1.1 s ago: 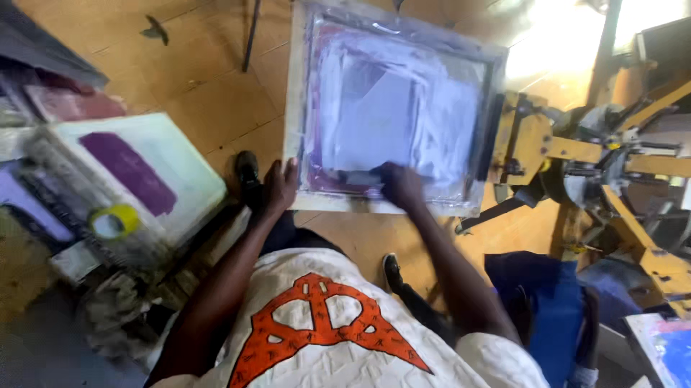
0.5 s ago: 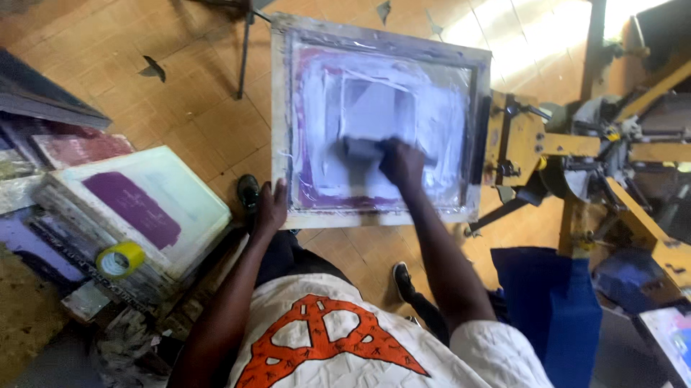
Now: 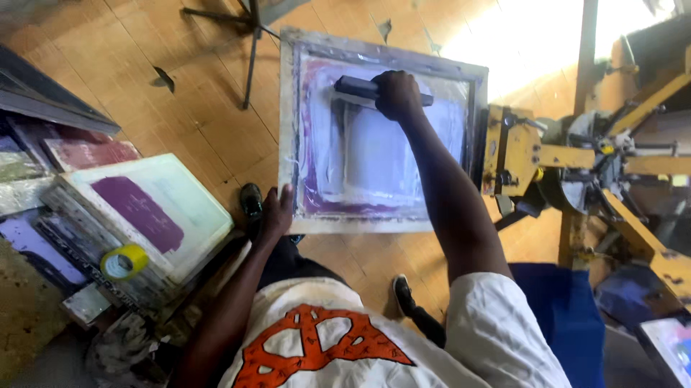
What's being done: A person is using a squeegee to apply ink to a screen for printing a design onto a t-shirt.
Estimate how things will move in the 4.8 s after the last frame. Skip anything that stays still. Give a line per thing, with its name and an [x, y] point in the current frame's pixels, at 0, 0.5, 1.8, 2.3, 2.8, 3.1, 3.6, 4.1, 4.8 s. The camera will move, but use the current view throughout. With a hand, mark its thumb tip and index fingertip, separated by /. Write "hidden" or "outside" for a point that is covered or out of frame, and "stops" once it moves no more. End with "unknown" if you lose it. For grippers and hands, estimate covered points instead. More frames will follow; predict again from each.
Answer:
dark squeegee: [382, 92] [369, 201] [438, 129] [418, 209] [495, 163] [632, 243] stops
wooden printing screen with lavender ink: [381, 134] [380, 131] [397, 127] [393, 132] [387, 139] [395, 139] [473, 173] [503, 191] [562, 224]
navy t-shirt with white club logo: hidden hidden hidden hidden hidden hidden [335, 168] [356, 164] [485, 70]
left hand: [287, 182]/[286, 193] [285, 181]/[284, 194] [291, 202]/[295, 224] [292, 200]/[287, 214] [293, 204]/[281, 203] [291, 212]/[276, 208] [317, 192]/[317, 210] [306, 170]/[317, 193] [345, 180]/[348, 180]
right hand: [382, 101]/[375, 90] [367, 206]/[357, 193] [416, 138]/[407, 115] [392, 202]/[381, 181] [479, 159]/[493, 147] [354, 232]/[364, 207] [330, 322]/[350, 302] [396, 366]/[436, 340] outside

